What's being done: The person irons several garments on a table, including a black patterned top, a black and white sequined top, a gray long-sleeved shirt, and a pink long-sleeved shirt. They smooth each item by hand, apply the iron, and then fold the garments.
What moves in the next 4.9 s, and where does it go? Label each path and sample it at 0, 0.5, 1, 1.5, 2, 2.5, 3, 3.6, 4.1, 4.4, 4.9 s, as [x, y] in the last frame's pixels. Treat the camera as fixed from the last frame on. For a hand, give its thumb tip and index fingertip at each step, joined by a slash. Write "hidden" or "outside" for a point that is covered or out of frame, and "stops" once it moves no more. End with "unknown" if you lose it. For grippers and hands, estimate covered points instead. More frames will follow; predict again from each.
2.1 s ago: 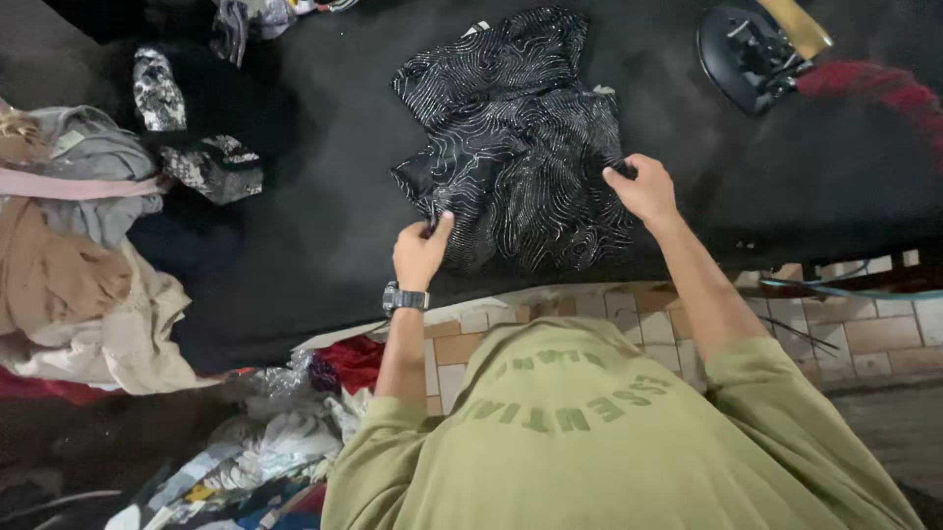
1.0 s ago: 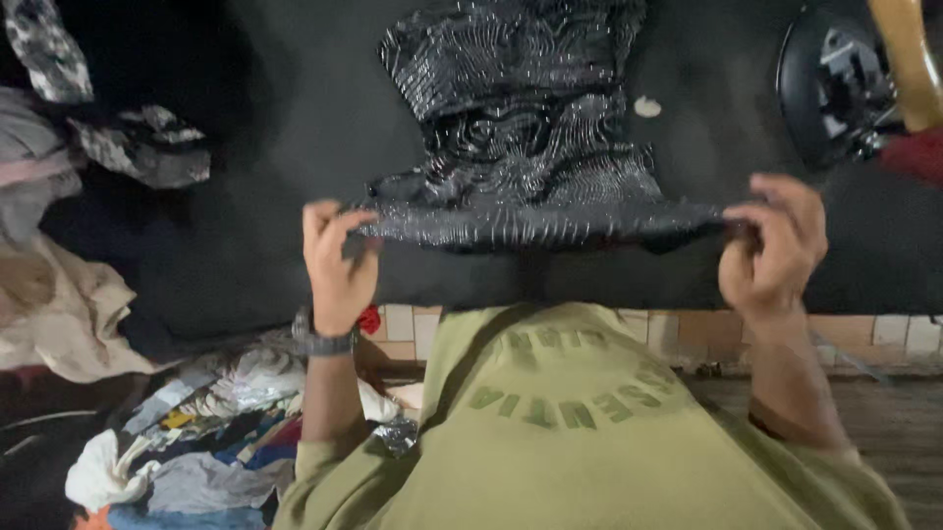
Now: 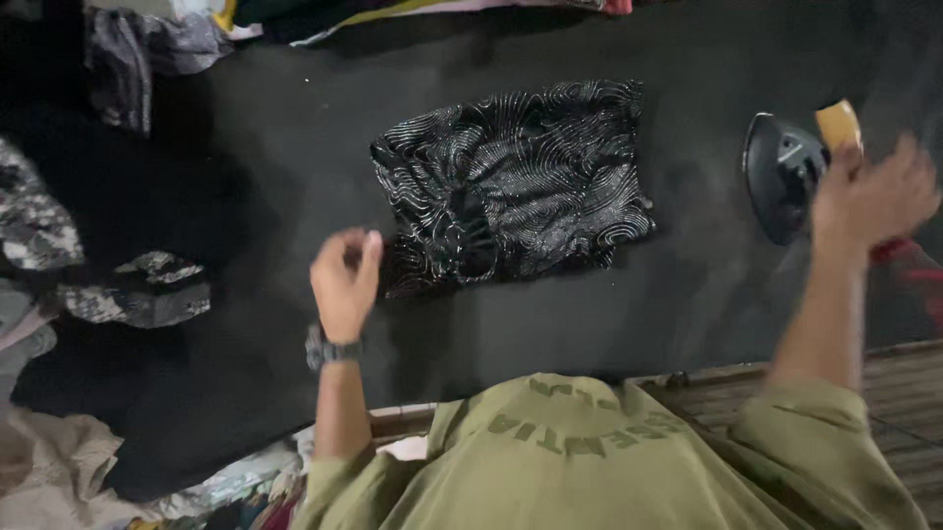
black top with silver swirl pattern: [513, 184] [515, 170] [505, 184] [484, 206] [487, 173] [505, 163] [514, 159] [471, 123] [507, 169] [517, 204] [510, 216]
iron with wooden handle: [796, 174] [704, 135] [562, 110] [430, 204] [565, 247] [812, 227] stops
left hand: [376, 238]/[363, 238] [398, 273]/[391, 264] [387, 283]/[374, 271] [372, 279]/[358, 267] [374, 276]/[357, 266] [440, 269]/[450, 255] [427, 219]/[430, 224] [519, 223]/[458, 191] [484, 247]/[493, 225] [506, 318]/[504, 289] [436, 274]/[414, 278]
right hand: [842, 159]/[870, 150] [727, 123]/[749, 109] [565, 72]/[581, 48] [418, 161]/[410, 126] [579, 215]/[571, 188] [698, 185]/[757, 146] [449, 237]/[438, 183] [442, 109]/[440, 91] [613, 188]/[628, 165] [621, 235]/[647, 216] [557, 234]/[577, 197]

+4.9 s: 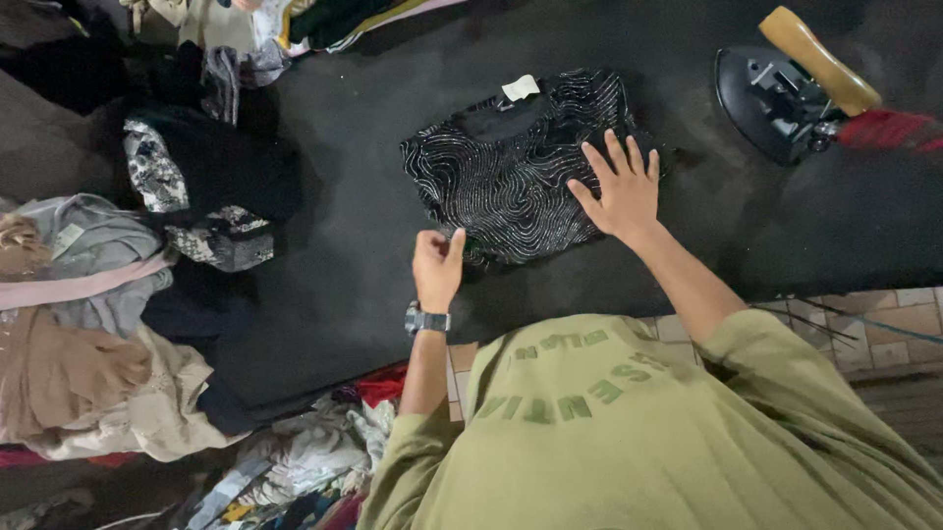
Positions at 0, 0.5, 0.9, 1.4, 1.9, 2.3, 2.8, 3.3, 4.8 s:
iron with wooden handle: [784, 96] [770, 105] [642, 98] [546, 77] [448, 155] [485, 250] [545, 121] [579, 210] [767, 89]
left hand: [461, 233]/[443, 241] [470, 254]/[462, 266] [492, 255]/[476, 248] [498, 257]/[497, 253] [477, 268]/[452, 261] [451, 272]/[434, 262] [502, 233]/[471, 196] [498, 240]/[470, 201] [475, 228]/[441, 225]
right hand: [567, 182]/[580, 142] [802, 109]/[838, 93] [669, 88]/[691, 64] [557, 50]/[580, 39] [450, 146]/[457, 126] [510, 230]/[497, 222] [553, 105]/[556, 85] [610, 226]/[594, 202] [628, 190]/[627, 201]

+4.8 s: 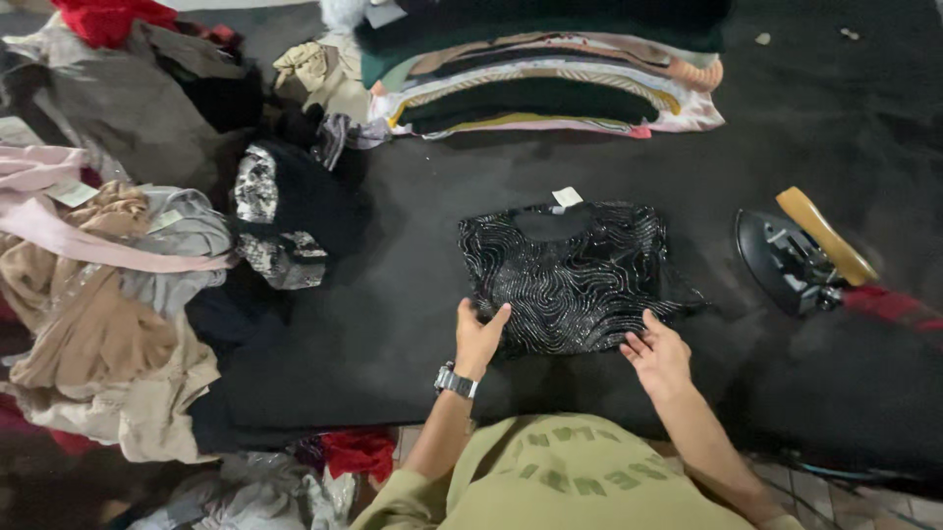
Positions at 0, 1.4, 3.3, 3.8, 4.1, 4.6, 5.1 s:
black top with silver swirl pattern: [567, 280] [571, 283] outside hidden hidden hidden hidden
black and white sequined top: [287, 218] [287, 218] [287, 218] [273, 233] [409, 246] [640, 280] [644, 279]
gray long-sleeved shirt: [336, 137] [336, 137] [336, 137] [336, 137] [336, 137] [336, 137] [208, 185]
left hand: [505, 312]/[473, 302] [511, 290]/[514, 289] outside [235, 240]/[221, 228] [568, 316]/[572, 301] [426, 281]/[378, 251] [157, 197]/[78, 180]
right hand: [651, 314]/[649, 325] [635, 294]/[639, 285] outside [635, 350]/[649, 343] [613, 300]/[604, 288] [775, 301]/[790, 297] [621, 322]/[635, 304]

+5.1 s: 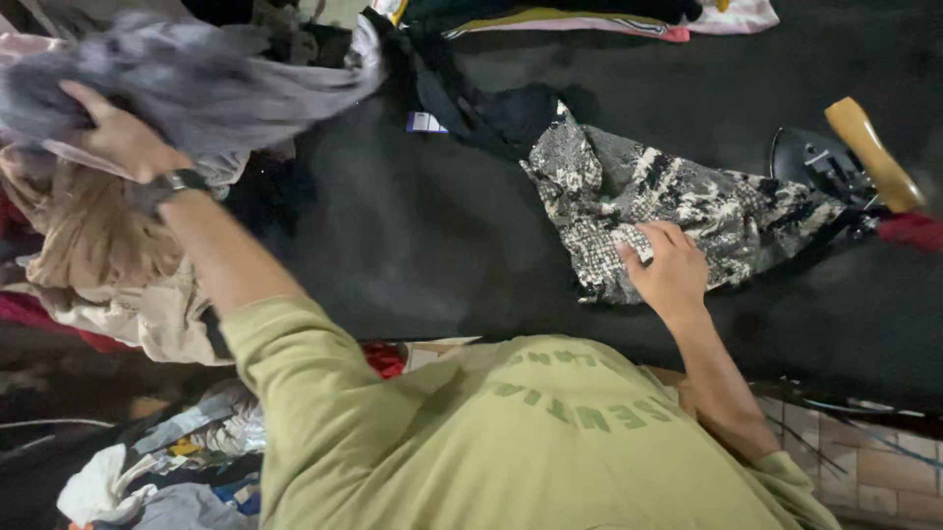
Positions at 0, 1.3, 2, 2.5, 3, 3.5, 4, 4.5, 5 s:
black and white sequined top: [648, 203] [650, 215] [684, 244] [556, 251] [605, 229] [595, 217] [581, 251] [585, 260] [574, 255]
gray long-sleeved shirt: [192, 91] [221, 139] stops
left hand: [136, 99]/[49, 76] [613, 319]/[624, 308] [581, 170]/[612, 121] [239, 177]/[238, 161] [409, 112]/[373, 72] [470, 275]/[465, 269] [443, 334]/[431, 336] [416, 335]/[413, 336] [465, 275]/[466, 262]
right hand: [620, 246]/[636, 228] [704, 184]/[667, 205] [728, 405]/[747, 379] outside [830, 202]/[834, 200] [678, 316]/[683, 319] [700, 363]/[697, 373] [735, 383]/[742, 382] [644, 293]/[656, 279]

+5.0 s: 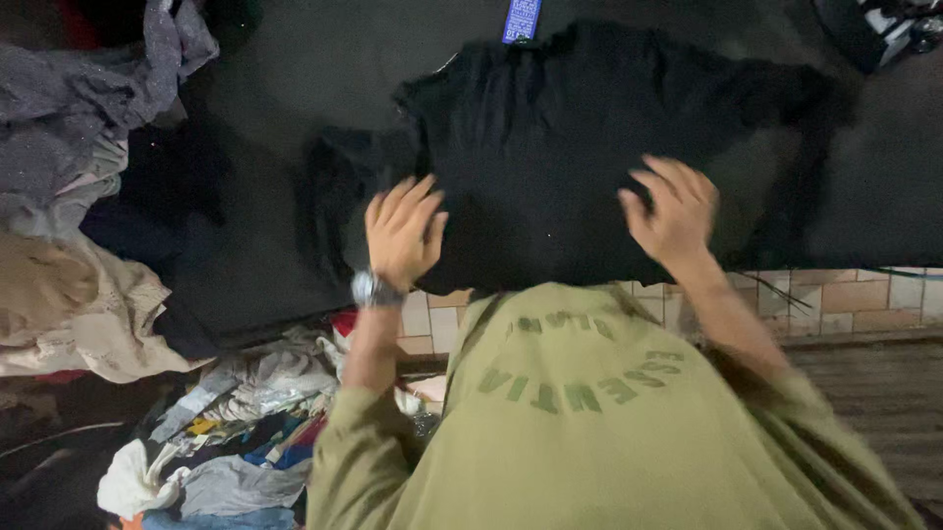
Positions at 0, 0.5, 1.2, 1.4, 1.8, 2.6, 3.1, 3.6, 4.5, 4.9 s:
black and white sequined top: [545, 165] [553, 164] [547, 149] [558, 153] [564, 159] [549, 152] [530, 160] [528, 160] [523, 162] [550, 159]
left hand: [429, 215]/[427, 201] [431, 87]/[419, 81] [452, 49]/[430, 39] [432, 96]/[414, 65] [440, 171]/[428, 152] [460, 115]/[432, 114] [360, 174]/[328, 167] [377, 162]/[361, 128] [356, 224]/[297, 222] [154, 218]/[134, 202]
right hand: [628, 196]/[638, 177] [585, 45]/[596, 30] [609, 12]/outside [737, 90]/[764, 75] outside [673, 65]/[677, 60] [671, 61]/[676, 56] [646, 108]/[636, 87] [537, 105]/[544, 69] [468, 153]/[460, 113]

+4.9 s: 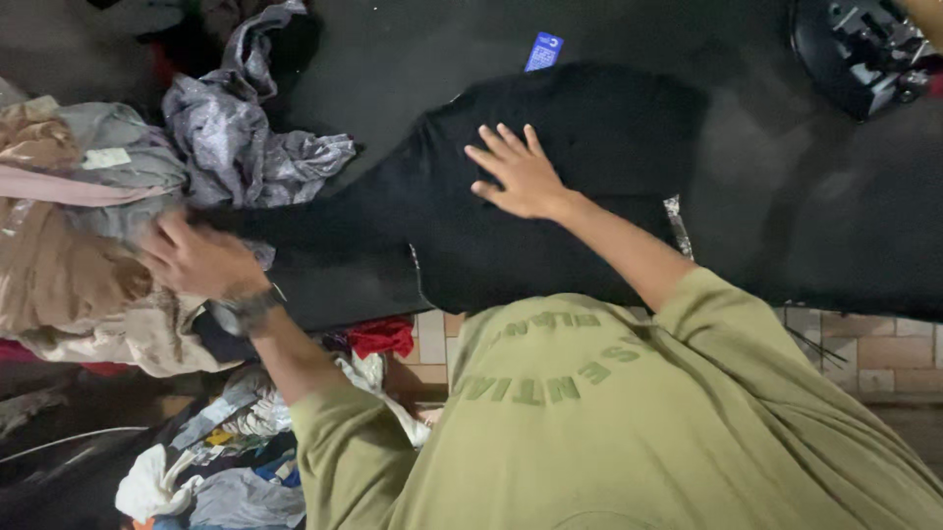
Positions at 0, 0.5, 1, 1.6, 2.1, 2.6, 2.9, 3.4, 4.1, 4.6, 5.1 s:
black and white sequined top: [553, 191] [562, 187] [561, 194] [561, 194] [568, 195] [560, 173] [544, 179] [564, 178] [561, 196] [558, 176] [563, 171]
left hand: [206, 228]/[192, 214] [454, 163]/[444, 146] [419, 139]/[409, 136] [419, 133]/[412, 135] [443, 132]/[432, 123] [541, 148]/[519, 116] [510, 166]/[498, 137] [487, 282]/[489, 249] [443, 277]/[442, 270] [435, 203]/[418, 206] [445, 134]/[439, 133]
right hand: [479, 184]/[474, 149] [721, 156]/[663, 164] [759, 172]/[738, 145] [712, 143]/[730, 147] [701, 135]/[727, 116] [593, 137]/[599, 118] [569, 158]/[579, 117] [641, 284]/[626, 249] [716, 232]/[716, 218] [690, 165]/[709, 157] [694, 102]/[703, 112]

